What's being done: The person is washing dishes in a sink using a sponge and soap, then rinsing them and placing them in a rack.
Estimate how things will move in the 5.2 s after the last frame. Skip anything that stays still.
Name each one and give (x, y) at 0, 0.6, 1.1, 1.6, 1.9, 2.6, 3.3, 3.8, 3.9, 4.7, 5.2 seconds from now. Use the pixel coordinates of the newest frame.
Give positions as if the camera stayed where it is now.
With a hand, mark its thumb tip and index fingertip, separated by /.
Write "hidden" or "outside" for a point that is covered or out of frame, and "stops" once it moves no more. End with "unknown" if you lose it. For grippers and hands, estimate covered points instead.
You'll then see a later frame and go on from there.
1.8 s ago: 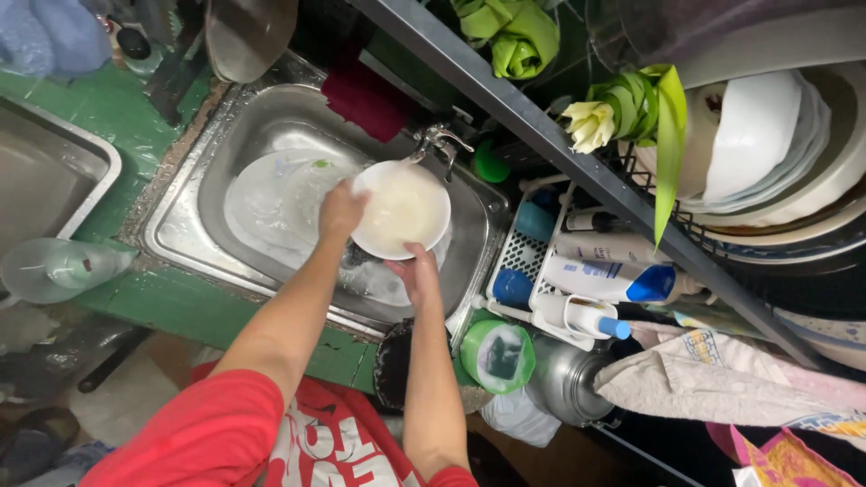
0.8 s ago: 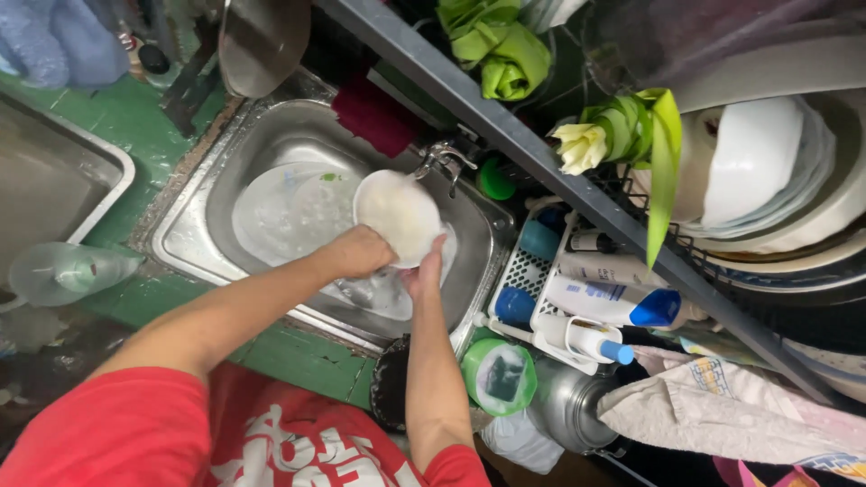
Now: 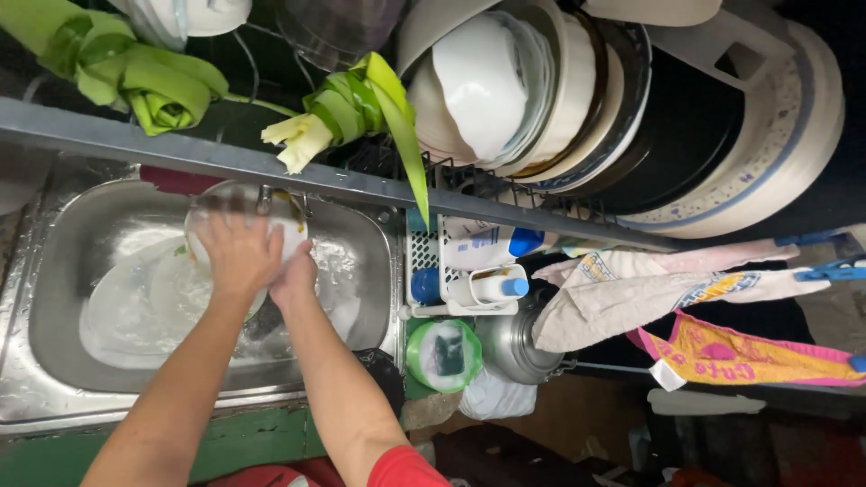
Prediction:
white bowl with yellow flowers: (246, 230) (262, 306) (439, 354) (713, 299) (716, 236) (729, 147) hidden hidden hidden hidden hidden
round white plate with green leaf pattern: (176, 288) (176, 288) (176, 288) (176, 288) (176, 288) (176, 288) (176, 288) (229, 291) (233, 288) (239, 274) (263, 272)
left hand: (276, 226)/(258, 220) (237, 278)/(217, 274) (461, 346)/(465, 305) (642, 168)/(630, 127) (619, 146)/(613, 156) (648, 111)/(624, 121) (404, 322)/(386, 309) (201, 436)/(200, 422) (187, 449)/(186, 438) (278, 313)/(273, 306) (307, 261)/(281, 236)
right hand: (308, 236)/(288, 236) (287, 361)/(309, 302) (408, 402)/(461, 365) (613, 362)/(724, 355) (634, 303)/(762, 273) (648, 196)/(754, 143) (481, 298)/(474, 296) (270, 292)/(285, 285) (262, 291)/(286, 280) (293, 218)/(278, 224) (324, 241)/(310, 245)

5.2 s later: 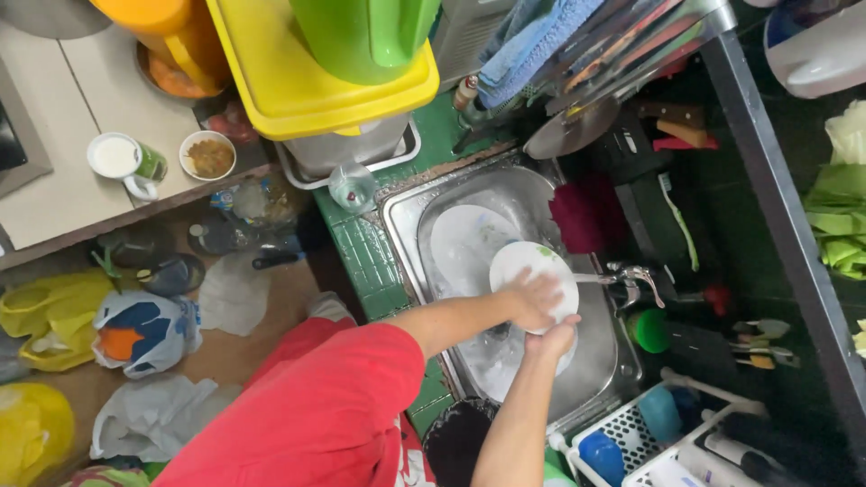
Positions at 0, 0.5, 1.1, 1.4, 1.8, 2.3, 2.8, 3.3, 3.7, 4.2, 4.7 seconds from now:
round white plate with green leaf pattern: (533, 284) (535, 279) (530, 282) (543, 281) (552, 284) (546, 289) (552, 288) (561, 287) (527, 283) (567, 294) (556, 301)
left hand: (554, 310)/(556, 279) (544, 294)/(550, 265) (549, 302)/(561, 270) (549, 308)/(562, 281) (542, 328)/(558, 313) (529, 316)/(533, 319) (585, 285)/(575, 279) (591, 307)/(585, 288) (584, 297)/(563, 286) (585, 316)/(597, 304) (572, 306)/(565, 302)
right hand: (578, 315)/(561, 305) (575, 309)/(556, 290) (569, 311)/(549, 291) (579, 314)/(557, 294) (588, 327)/(567, 299) (589, 315)/(566, 312) (584, 327)/(568, 304) (590, 325)/(574, 309) (568, 308)/(562, 299) (585, 337)/(569, 315) (571, 324)/(540, 315)

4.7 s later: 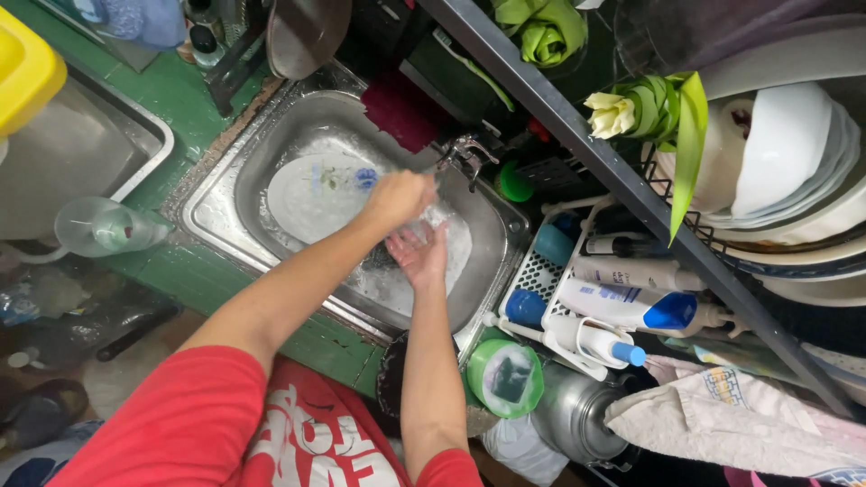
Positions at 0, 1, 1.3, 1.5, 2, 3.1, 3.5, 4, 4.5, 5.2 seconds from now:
round white plate with green leaf pattern: (413, 210) (395, 207) (400, 207) (402, 208) (408, 199) (618, 407) outside (844, 309) (818, 317) (818, 317)
oval white plate with blue rose: (322, 198) (322, 198) (322, 198) (322, 198) (322, 198) (340, 205) (364, 203) (359, 210) (368, 198) (399, 219)
left hand: (431, 205)/(425, 204) (416, 228)/(422, 197) (428, 234)/(432, 200) (422, 229)/(434, 201) (420, 184)/(410, 187) (295, 214)/(275, 202) (337, 187)/(329, 178) (332, 189)/(324, 177) (317, 175)/(310, 171) (357, 177)/(351, 160)
right hand: (443, 220)/(417, 227) (451, 231)/(423, 214) (455, 230)/(428, 213) (458, 229)/(428, 214) (442, 226)/(428, 227) (596, 422)/(575, 403) (856, 437)/outside outside (597, 340)/(597, 330) (472, 260)/(448, 251)

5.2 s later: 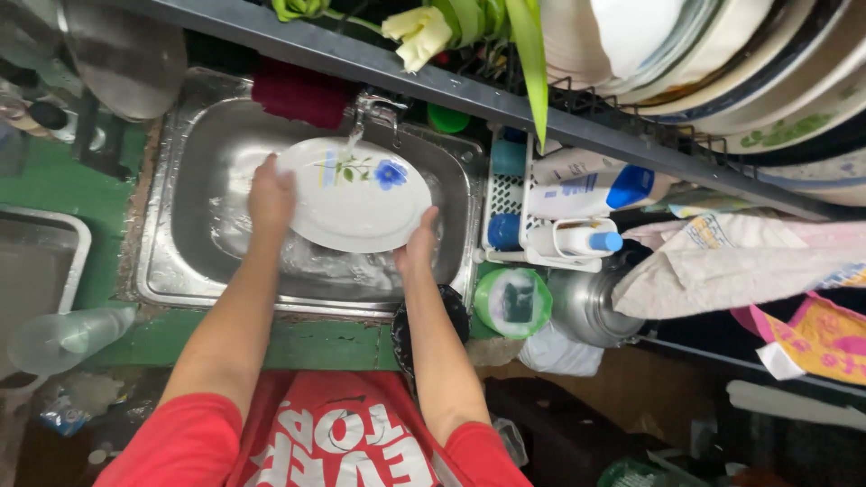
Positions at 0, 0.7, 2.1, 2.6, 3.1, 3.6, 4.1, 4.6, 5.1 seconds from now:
oval white plate with blue rose: (352, 195) (340, 184) (372, 200) (335, 173) (350, 170) (388, 192) (320, 198) (326, 172) (375, 168)
left hand: (292, 171)/(279, 157) (389, 204)/(375, 165) (357, 194)/(352, 189) (388, 161)/(376, 159) (389, 152)/(379, 147) (343, 135)/(338, 147) (386, 151)/(369, 151) (386, 157)/(373, 146) (340, 132)/(316, 140)
right hand: (437, 204)/(414, 205) (423, 204)/(396, 196) (438, 199)/(416, 204) (415, 187)/(399, 179) (428, 192)/(408, 182) (445, 226)/(429, 215) (382, 182)/(371, 181) (398, 177)/(383, 168) (434, 202)/(408, 184)

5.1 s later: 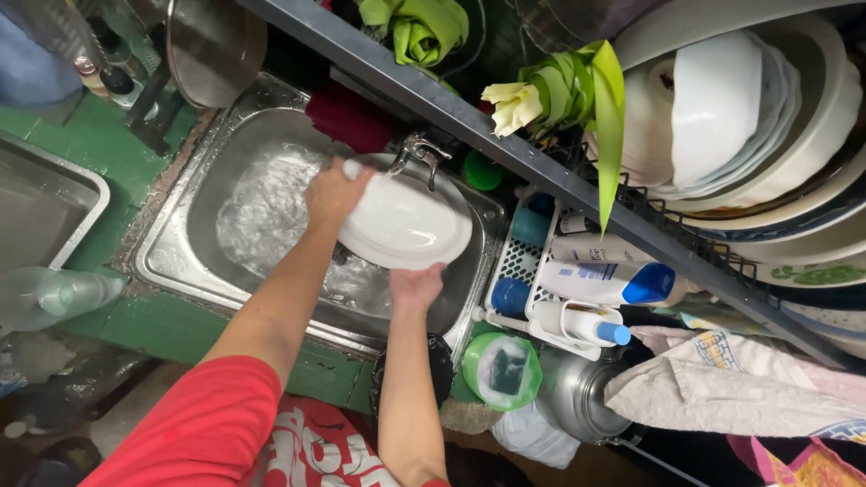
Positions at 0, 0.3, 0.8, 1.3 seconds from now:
oval white plate with blue rose: (402, 214) (387, 231) (361, 221) (386, 216)
left hand: (375, 171)/(349, 172) (380, 173)/(358, 170) (413, 218)/(418, 203) (386, 176)/(358, 178)
right hand: (447, 258)/(426, 234) (446, 265)/(433, 257) (407, 238)/(397, 226) (421, 249)/(400, 237)

